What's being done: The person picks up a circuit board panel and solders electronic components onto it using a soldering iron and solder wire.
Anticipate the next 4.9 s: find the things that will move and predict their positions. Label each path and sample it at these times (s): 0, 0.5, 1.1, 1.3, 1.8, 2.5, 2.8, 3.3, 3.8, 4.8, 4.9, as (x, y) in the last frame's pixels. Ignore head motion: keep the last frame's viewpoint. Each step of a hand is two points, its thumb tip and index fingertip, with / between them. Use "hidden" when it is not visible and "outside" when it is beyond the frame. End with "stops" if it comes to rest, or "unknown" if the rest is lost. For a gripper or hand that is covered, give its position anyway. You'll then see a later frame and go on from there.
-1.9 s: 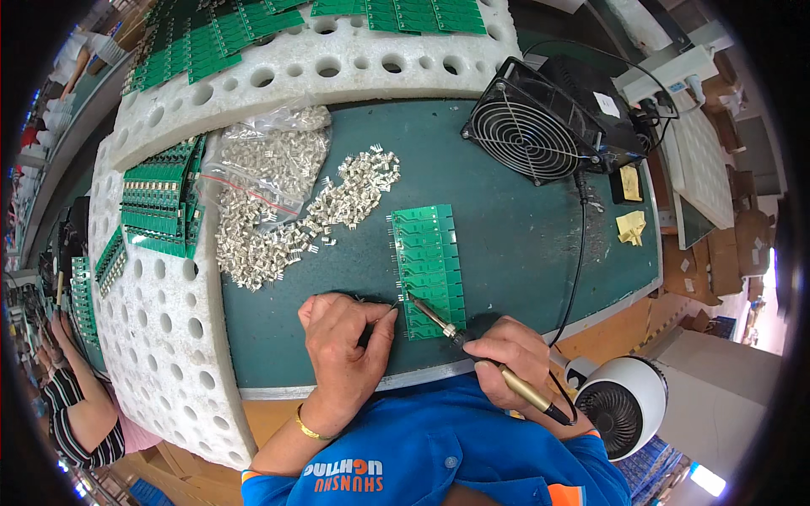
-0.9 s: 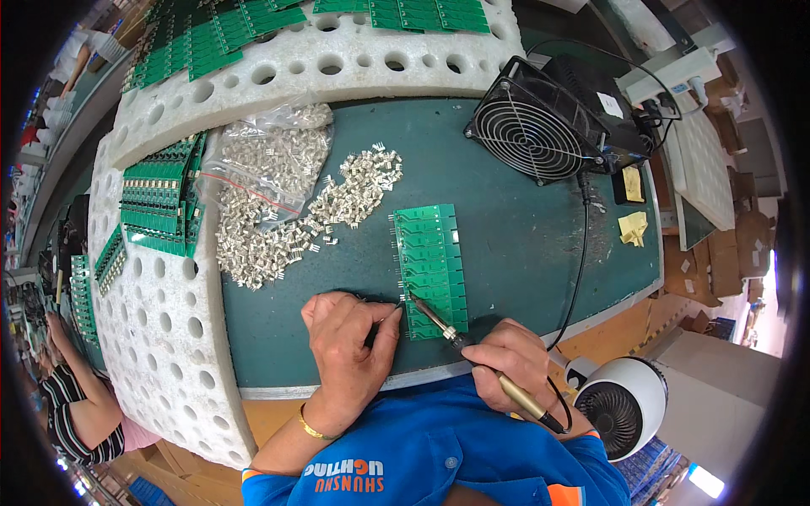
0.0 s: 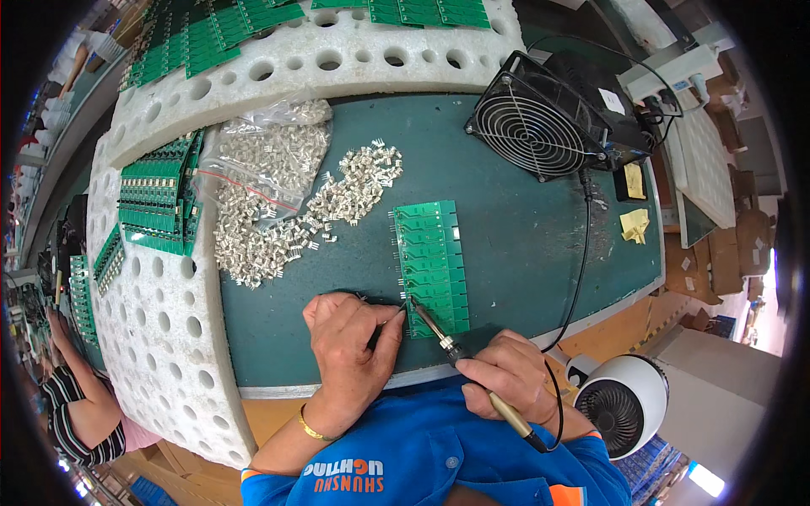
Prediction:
soldering iron: (471, 368) (470, 368) (477, 372) (483, 373) (488, 375) (491, 383) (488, 384) (487, 382) stops
thin solder wire: (401, 307) (399, 307) (397, 307) (392, 310) (379, 324) (399, 340) stops
right hand: (456, 382)/(458, 363) (454, 387)/(458, 366) (463, 385)/(465, 367) (465, 383)/(470, 365) (471, 388)/(477, 372) (481, 381)/(481, 376) (480, 384)/(480, 378) (477, 380)/(478, 373) stops

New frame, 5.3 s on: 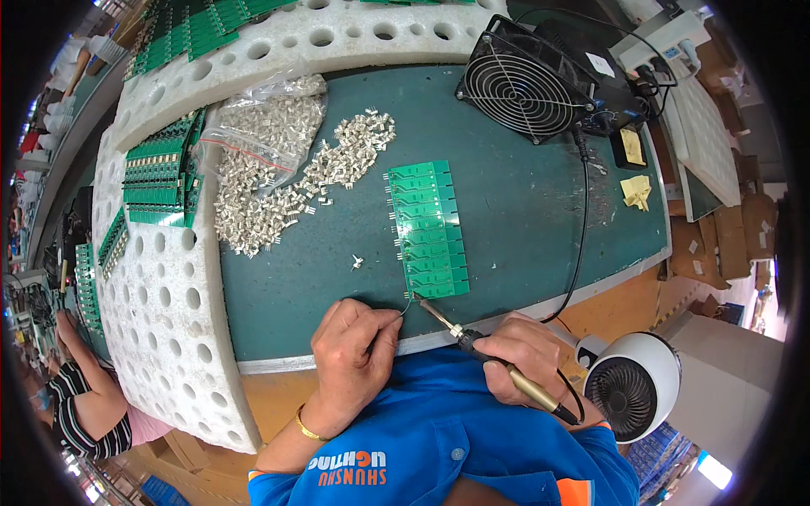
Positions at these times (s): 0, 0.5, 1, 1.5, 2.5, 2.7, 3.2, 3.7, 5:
green circuit board panel: (429, 229) (429, 229) (429, 229) (429, 229) (429, 229) (429, 229) (429, 229) (429, 229) (447, 229)
soldering iron: (490, 354) (483, 364) (483, 365) (481, 367) (479, 369) (478, 368) (484, 368) (472, 299) (483, 277)
thin solder wire: (405, 310) (406, 309) (406, 308) (407, 310) (408, 307) (408, 306) (400, 306) (368, 295) (413, 298)
right hand: (478, 361)/(479, 345) (466, 379)/(472, 352) (465, 381)/(470, 353) (466, 390)/(470, 357) (460, 391)/(467, 359) (461, 390)/(468, 360) (468, 389)/(475, 359) (446, 334)/(453, 314) (460, 299)/(468, 282)

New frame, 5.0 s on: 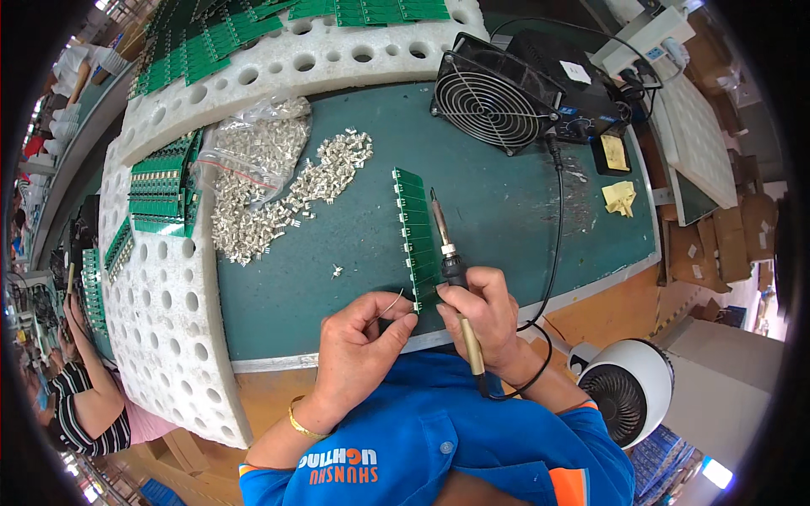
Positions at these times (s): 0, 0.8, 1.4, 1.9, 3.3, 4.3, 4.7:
soldering iron: (457, 285) (468, 278) (453, 292) (448, 296) (476, 359) stops
thin solder wire: (391, 304) (421, 300) (383, 299) (373, 305) stops
left hand: (410, 318)/(405, 310) (436, 316)/(432, 304) (401, 317)/(396, 310) (391, 314)/(391, 310) (391, 315)/(389, 316) stops
right hand: (437, 306)/(440, 289) (448, 294)/(453, 281) (433, 312)/(439, 292) (431, 324)/(439, 298) (469, 377)/(463, 360) stops

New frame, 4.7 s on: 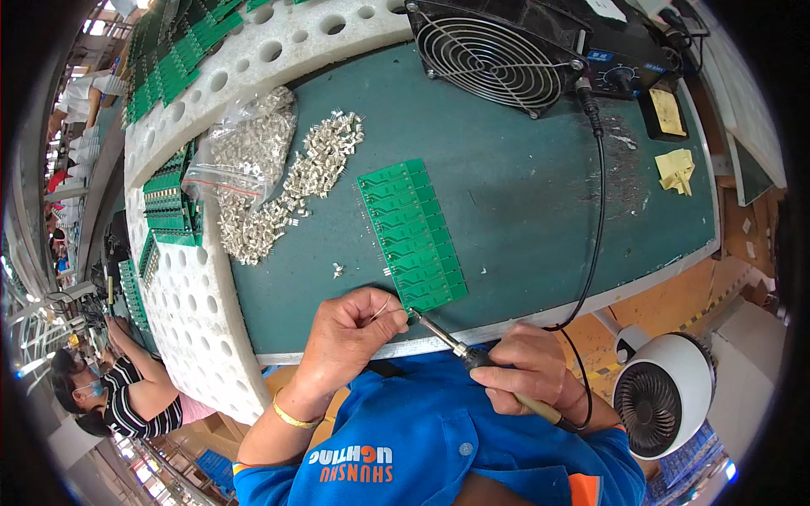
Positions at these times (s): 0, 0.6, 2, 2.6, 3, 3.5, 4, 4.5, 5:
soldering iron: (490, 371) (484, 370) (625, 310) (724, 157) (508, 358) (499, 356) (497, 357) (511, 350) (511, 340)
left hand: (405, 315)/(403, 316) (403, 315)/(401, 316) (395, 309)/(396, 307) (406, 303)/(407, 298) (409, 304)/(409, 301) (407, 307)/(406, 301) (407, 308)/(406, 303) (405, 310)/(402, 304) (397, 309)/(398, 303)
right hand: (482, 377)/(474, 375) (476, 376)/(470, 376) (614, 328)/(624, 305) (722, 135)/(723, 116) (503, 370)/(501, 356) (489, 368)/(486, 354) (486, 372)/(484, 358) (506, 360)/(504, 351) (501, 378)/(502, 348)

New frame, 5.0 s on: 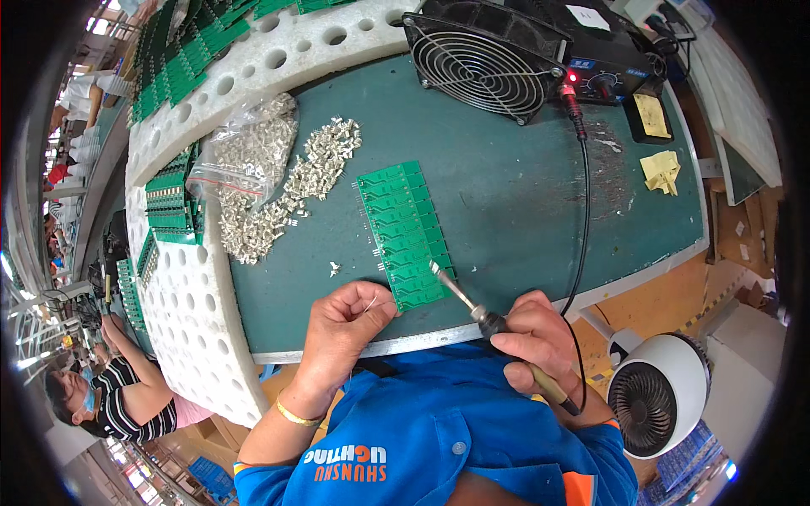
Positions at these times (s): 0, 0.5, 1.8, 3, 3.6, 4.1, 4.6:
soldering iron: (501, 334) (472, 286) (468, 279) (476, 328) (477, 329) (492, 323) (491, 314)
thin solder wire: (368, 305) (375, 309) (369, 279) stops
left hand: (391, 307)/(393, 302) (395, 314)/(397, 295) (384, 270)/(393, 272) (390, 272)/(394, 278) (393, 274)/(396, 279) (391, 274)/(394, 278) (391, 275)/(392, 261)
right hand: (492, 372)/(493, 342) (454, 317)/(454, 297) (449, 306)/(451, 284) (466, 346)/(456, 329) (468, 342)/(458, 332) (481, 345)/(475, 326) (481, 342)/(475, 318)

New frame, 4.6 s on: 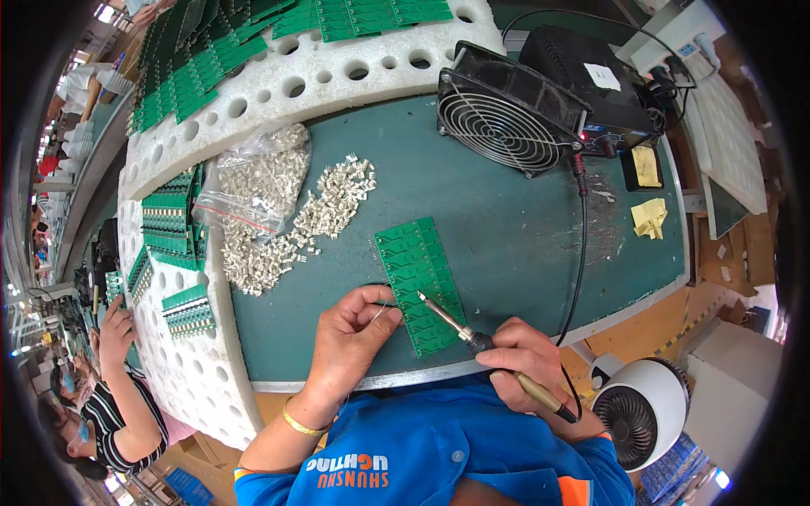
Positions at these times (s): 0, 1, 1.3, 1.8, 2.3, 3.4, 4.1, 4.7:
green circuit board panel: (420, 286) (425, 288) (426, 288) (432, 289) (420, 288) (433, 294) stops
soldering iron: (492, 352) (498, 326) (492, 321) (497, 313) (695, 221) (478, 310) (475, 310) (477, 322)
thin solder wire: (378, 312) (371, 301) (371, 300) (371, 288) (350, 282) (370, 270) stops
left hand: (397, 312)/(397, 299) (388, 295)/(399, 288) (388, 293)/(399, 288) (387, 281)/(394, 265) (376, 272)/(385, 264) (395, 257)/(400, 253) (397, 258)/(398, 259) (397, 266)/(394, 269)
right hand: (482, 376)/(478, 355) (492, 350)/(484, 328) (488, 348)/(481, 322) (488, 346)/(482, 313) (688, 199)/(699, 181) (464, 332)/(467, 303) (461, 337)/(462, 305) (462, 344)/(460, 321)

